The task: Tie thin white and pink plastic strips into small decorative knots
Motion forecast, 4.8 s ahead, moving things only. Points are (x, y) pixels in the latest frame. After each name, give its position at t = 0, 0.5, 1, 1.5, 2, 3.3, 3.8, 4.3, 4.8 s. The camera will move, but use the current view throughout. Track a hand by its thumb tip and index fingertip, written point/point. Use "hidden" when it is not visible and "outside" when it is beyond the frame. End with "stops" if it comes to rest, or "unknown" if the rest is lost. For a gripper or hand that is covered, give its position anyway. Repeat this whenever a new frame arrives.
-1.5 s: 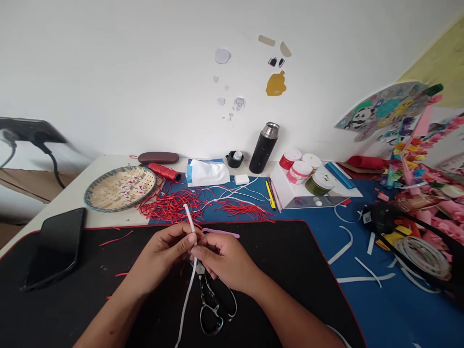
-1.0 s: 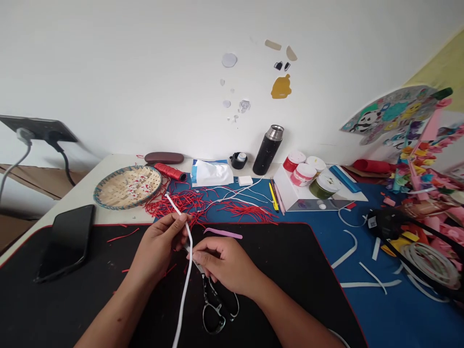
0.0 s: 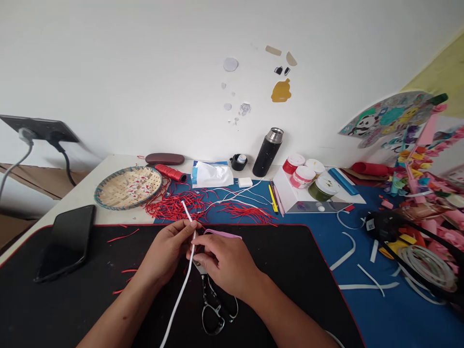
thin white plastic strip: (192, 256) (196, 248) (201, 255) (199, 252) (197, 247) (199, 250) (196, 240) (195, 226) (193, 224)
right hand: (192, 256)/(187, 246) (193, 252)/(188, 257) (196, 245)/(198, 247) (202, 249)/(187, 247) (194, 250)/(191, 248) (201, 253)/(189, 247) (195, 247)/(197, 248) (200, 242)/(205, 244) (200, 243)/(206, 242)

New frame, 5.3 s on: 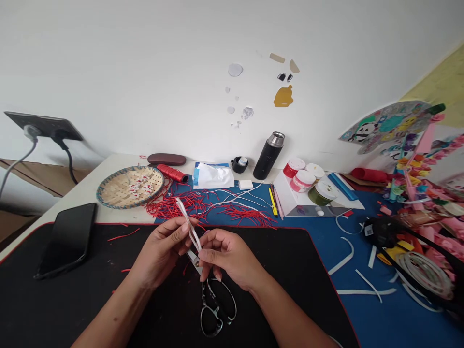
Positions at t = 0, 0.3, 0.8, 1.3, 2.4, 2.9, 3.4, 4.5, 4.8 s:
thin white plastic strip: (192, 230) (193, 230) (196, 231) (194, 234) (195, 240) (199, 242) (201, 245) (201, 238) (198, 238)
left hand: (193, 225)/(196, 222) (195, 224)/(199, 223) (200, 224)/(202, 226) (194, 223)/(196, 219) (192, 226)/(192, 220) (197, 230)/(198, 226) (191, 226)/(191, 221) (202, 229)/(208, 231) (199, 226)/(202, 229)
right hand: (195, 253)/(198, 247) (197, 248)/(198, 248) (197, 245)/(199, 249) (195, 250)/(199, 255) (198, 247)/(198, 254) (201, 241)/(198, 252) (200, 245)/(201, 254) (199, 240)/(204, 248) (197, 244)/(202, 250)

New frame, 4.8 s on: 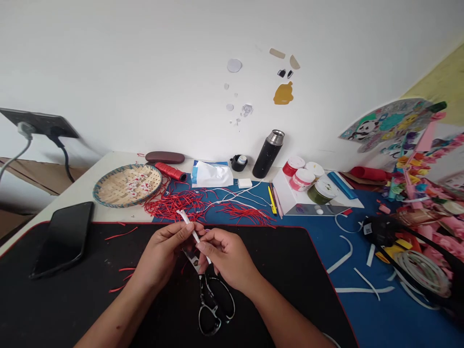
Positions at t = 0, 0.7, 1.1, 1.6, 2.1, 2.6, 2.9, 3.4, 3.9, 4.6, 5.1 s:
thin white plastic strip: (196, 237) (195, 241) (206, 236) (197, 257) (207, 236) stops
left hand: (197, 225)/(200, 228) (204, 231)/(200, 250) (210, 242)/(204, 260) (215, 241)/(208, 259) (212, 242)/(204, 261) (212, 243)/(209, 258) (213, 243)/(208, 259) (215, 244)/(205, 262) (213, 242)/(205, 261) stops
right hand: (195, 243)/(200, 249) (207, 231)/(209, 238) (204, 237)/(205, 233) (206, 235)/(206, 233) (212, 231)/(209, 232) (214, 233)/(211, 236) (216, 231)/(211, 237) (216, 229)/(211, 234) (216, 230)/(212, 235) (221, 223)/(218, 226) (215, 231)/(213, 233)

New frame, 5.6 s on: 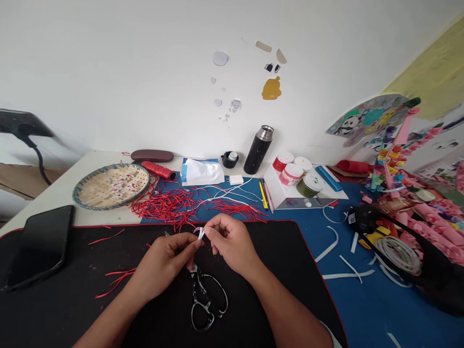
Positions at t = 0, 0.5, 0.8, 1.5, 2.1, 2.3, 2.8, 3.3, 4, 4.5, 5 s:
thin white plastic strip: (200, 236) (183, 261) (185, 264) (182, 263) (184, 268) (184, 267) (183, 268) (185, 271) (204, 239) (207, 247) (191, 277)
left hand: (205, 242)/(196, 262) (205, 239)/(196, 261) (204, 241)/(200, 265) (205, 238)/(198, 264) (203, 238)/(201, 256) (204, 238)/(198, 258) (204, 239)/(197, 260) (206, 240)/(200, 263) (205, 242)/(213, 247) (207, 262)/(218, 258) (204, 248)/(207, 256)
right hand: (204, 228)/(206, 232) (198, 230)/(195, 231) (199, 229)/(194, 233) (197, 229)/(191, 233) (198, 228)/(194, 235) (199, 227)/(193, 235) (201, 227)/(198, 236) (201, 227)/(201, 237) (217, 211)/(213, 220) (221, 209)/(217, 217) (199, 227)/(197, 235)

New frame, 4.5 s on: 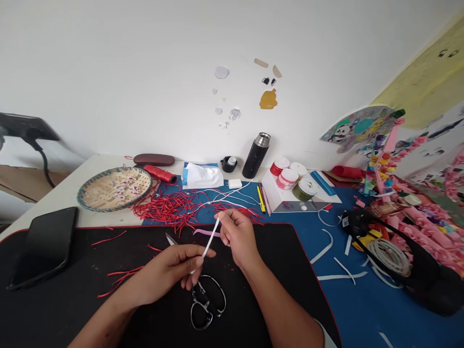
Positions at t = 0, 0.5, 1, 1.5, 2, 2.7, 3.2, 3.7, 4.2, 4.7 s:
thin white plastic strip: (207, 247) (192, 275) (190, 246) (184, 236) (187, 233) (189, 236) (197, 247) (194, 241) (188, 234) (185, 228)
left hand: (207, 261)/(217, 259) (204, 247)/(207, 256) (190, 228)/(189, 235) (183, 221)/(183, 225) (189, 231)/(191, 230) (193, 235)/(194, 235) (203, 245)/(203, 247) (200, 238)/(199, 241) (192, 231)/(192, 230) (187, 227)/(185, 228)
right hand: (220, 211)/(217, 219) (200, 227)/(198, 236) (198, 229)/(196, 238) (184, 244)/(187, 255) (189, 241)/(189, 252) (201, 226)/(200, 231) (200, 228)/(204, 231) (203, 226)/(206, 231) (195, 238)/(192, 241) (199, 229)/(193, 239)

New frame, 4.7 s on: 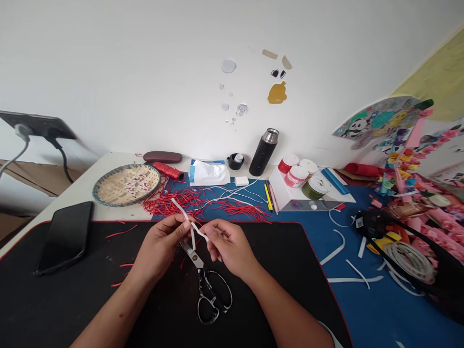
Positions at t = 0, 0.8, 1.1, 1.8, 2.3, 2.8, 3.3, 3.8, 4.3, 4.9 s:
right hand: (205, 225)/(200, 235) (193, 238)/(197, 247) (191, 240)/(196, 251) (189, 242)/(186, 256) (194, 241)/(197, 252) (196, 241)/(197, 252) (196, 240)/(194, 251) (195, 241)/(195, 249) (193, 245)/(196, 255) (195, 247)/(194, 260)

